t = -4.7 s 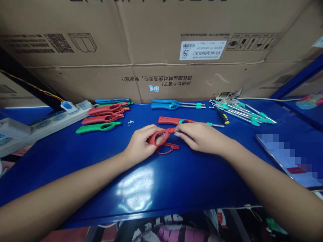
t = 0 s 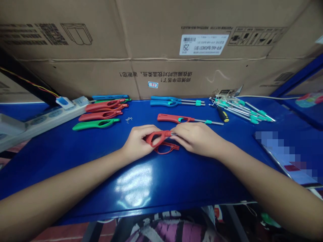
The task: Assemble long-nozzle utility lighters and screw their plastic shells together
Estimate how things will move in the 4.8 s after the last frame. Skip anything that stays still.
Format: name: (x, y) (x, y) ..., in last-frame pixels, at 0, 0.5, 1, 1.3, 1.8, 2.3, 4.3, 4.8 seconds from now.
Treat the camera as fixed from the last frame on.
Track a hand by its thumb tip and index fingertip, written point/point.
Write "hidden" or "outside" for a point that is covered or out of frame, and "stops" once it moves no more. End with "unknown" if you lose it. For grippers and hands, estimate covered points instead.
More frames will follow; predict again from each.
red lighter shell half: (157, 138) (163, 143) (150, 135) (145, 130) (139, 115) (147, 123) (107, 108) (98, 108)
red lighter shell half: (165, 148) (165, 148) (156, 147) (146, 153) (146, 153) (146, 153) hidden hidden
metal nozzle assembly with wires: (174, 134) (175, 137) (170, 134) (167, 132) (170, 132) (167, 133) hidden hidden
red lighter shell: (174, 118) (174, 118) (174, 118) (174, 118) (174, 118) (174, 118) (166, 144) (166, 146)
left hand: (165, 138)/(165, 137) (167, 143)/(169, 137) (154, 145)/(147, 141) (150, 139)/(143, 138) (155, 133)/(154, 129) (157, 133)/(153, 126) (125, 118)/(130, 112) (165, 150)/(167, 143)
right hand: (172, 137)/(172, 136) (172, 143)/(177, 143) (173, 135)/(170, 137) (174, 132)/(172, 135) (175, 132)/(175, 137) (167, 141)/(165, 141) (174, 153)/(177, 140) (171, 157)/(176, 142)

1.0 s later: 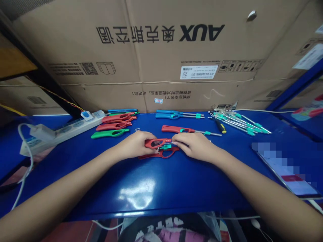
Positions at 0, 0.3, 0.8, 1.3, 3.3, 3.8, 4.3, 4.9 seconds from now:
red lighter shell half: (156, 143) (152, 138) (148, 126) (154, 133) (122, 120) (116, 121) stops
red lighter shell half: (160, 154) (152, 158) (152, 158) (152, 158) hidden hidden hidden hidden
red lighter shell: (177, 130) (177, 130) (177, 130) (177, 130) (170, 151) (169, 152) (169, 152) (162, 136)
metal nozzle assembly with wires: (207, 133) (207, 133) (207, 133) (207, 133) hidden hidden hidden (177, 140)
left hand: (159, 152)/(153, 149) (156, 147)/(150, 146) (160, 141)/(160, 138) (162, 141)/(158, 135) (136, 129)/(140, 124) (169, 157)/(170, 151) (169, 158)/(172, 148) (161, 143)/(162, 136)
right hand: (175, 144)/(173, 146) (177, 141)/(175, 144) (177, 141)/(177, 145) (171, 149)/(169, 149) (177, 161)/(179, 148) (174, 164)/(179, 150) (172, 164)/(178, 150) (177, 142)/(177, 146)

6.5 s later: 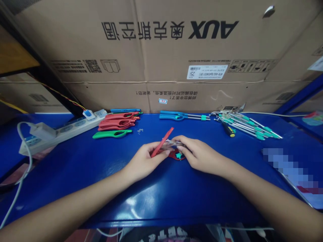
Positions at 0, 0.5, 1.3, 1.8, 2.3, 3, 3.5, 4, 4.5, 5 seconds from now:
red lighter shell: (162, 143) (167, 153) (167, 153) (166, 155) (170, 160) (165, 157) (166, 158) (120, 133) (113, 129) (108, 130)
red lighter shell half: (173, 155) (173, 158) (174, 157) (172, 159) (171, 161) (167, 158) (167, 159) (122, 135) hidden hidden
metal nozzle assembly with wires: (176, 143) (181, 150) (190, 132) (228, 116) hidden hidden hidden hidden hidden hidden
blue lighter shell: (172, 117) (172, 117) (172, 117) (172, 117) (172, 117) (176, 130) (173, 135) (178, 143) (176, 152) (173, 147)
metal nozzle assembly with wires: (199, 118) (199, 118) (199, 118) (199, 118) (199, 118) (203, 133) (221, 140) hidden hidden hidden
left hand: (171, 151)/(173, 150) (170, 159)/(171, 152) (168, 163)/(170, 153) (162, 164)/(171, 147) (163, 163)/(172, 152) (154, 161)/(162, 153) (156, 161)/(163, 155) (113, 136)/(117, 132) (107, 133)/(107, 127) (147, 141)/(149, 132)
right hand: (179, 149)/(172, 145) (177, 158)/(179, 153) (187, 135)/(189, 136) (228, 117)/(229, 113) (212, 119)/(207, 112) (211, 134)/(204, 135) (184, 140)/(182, 134) (190, 148)/(189, 142) (186, 160)/(187, 148) (183, 160)/(186, 148)

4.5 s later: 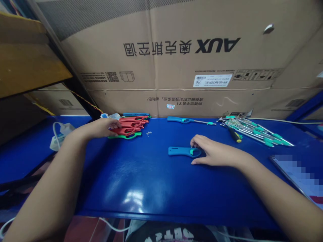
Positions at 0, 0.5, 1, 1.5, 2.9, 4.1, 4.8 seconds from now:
blue lighter shell: (183, 152) (180, 148) (178, 155) (180, 158) (180, 160) (180, 149) (179, 148)
metal nozzle assembly with wires: hidden hidden (223, 151) (231, 156) (225, 159) hidden hidden
left hand: (120, 134)/(120, 129) (156, 142)/(158, 134) (174, 160)/(178, 153) (176, 163)/(180, 155) (179, 165)/(183, 158) (175, 153)/(177, 149) (173, 153)/(175, 146)
right hand: (192, 161)/(193, 150) (189, 161)/(192, 151) (184, 166)/(188, 152) (187, 170)/(192, 156) (182, 168)/(183, 159) (185, 158)/(190, 148) (190, 148)/(189, 148)

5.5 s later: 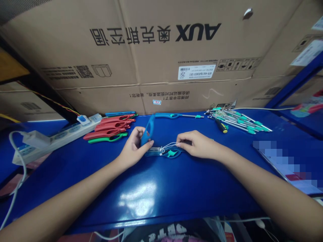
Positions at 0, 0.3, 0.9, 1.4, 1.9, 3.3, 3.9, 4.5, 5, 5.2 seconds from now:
blue lighter shell: (148, 130) (156, 147) (146, 133) (158, 147) (160, 151) (160, 154) (149, 157) (119, 114) stops
blue lighter shell half: (161, 153) (161, 153) (161, 153) (161, 153) (166, 156) (162, 157) (152, 159) (120, 116) hidden hidden
metal nozzle assembly with wires: (175, 145) (174, 142) (182, 125) (174, 145) (175, 149) (220, 112) (211, 114) hidden hidden hidden
blue lighter shell: (167, 116) (167, 116) (167, 116) (167, 116) (167, 116) (167, 116) (167, 116) (164, 127) (164, 156) (166, 159)
metal nozzle assembly with wires: (193, 116) (193, 116) (193, 116) (193, 116) (193, 116) (193, 116) (193, 116) (200, 122) hidden hidden
left hand: (154, 141)/(148, 136) (161, 154)/(161, 143) (157, 141)/(156, 140) (162, 155)/(165, 152) (164, 159)/(167, 150) (155, 161)/(166, 150) (139, 159)/(154, 151) (112, 119)/(117, 114) (159, 156)/(164, 144) (168, 164)/(173, 154)
right hand: (177, 145)/(179, 149) (177, 143)/(176, 147) (187, 128)/(188, 132) (174, 150)/(170, 146) (172, 160)/(176, 153) (223, 112)/(222, 109) (206, 116)/(204, 109) (173, 131)/(175, 130) (172, 165)/(171, 153) (172, 167)/(174, 155)

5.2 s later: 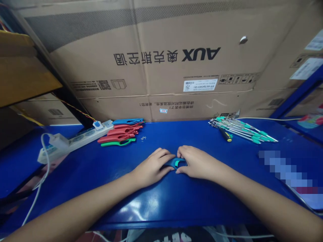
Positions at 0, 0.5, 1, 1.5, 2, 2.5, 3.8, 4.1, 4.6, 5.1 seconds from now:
blue lighter shell: (173, 163) (174, 159) (169, 144) (163, 149) (162, 148) (153, 142) (162, 146) (163, 152) stops
metal nozzle assembly with wires: hidden hidden (179, 152) (179, 153) (177, 144) (184, 142) (171, 154) (172, 157) stops
left hand: (174, 169)/(179, 159) (174, 166)/(176, 157) (166, 150)/(167, 145) (168, 160)/(163, 153) (165, 153)/(163, 153) (157, 148)/(152, 149) (171, 154)/(168, 157) (171, 162)/(172, 155) (169, 158)/(167, 158) (171, 159)/(169, 157)
right hand: (177, 172)/(179, 160) (180, 169)/(182, 157) (178, 153)/(184, 154) (180, 153)/(182, 156) (180, 149)/(176, 148) (186, 141)/(191, 147) (175, 160)/(166, 156) (175, 163)/(169, 163) stops

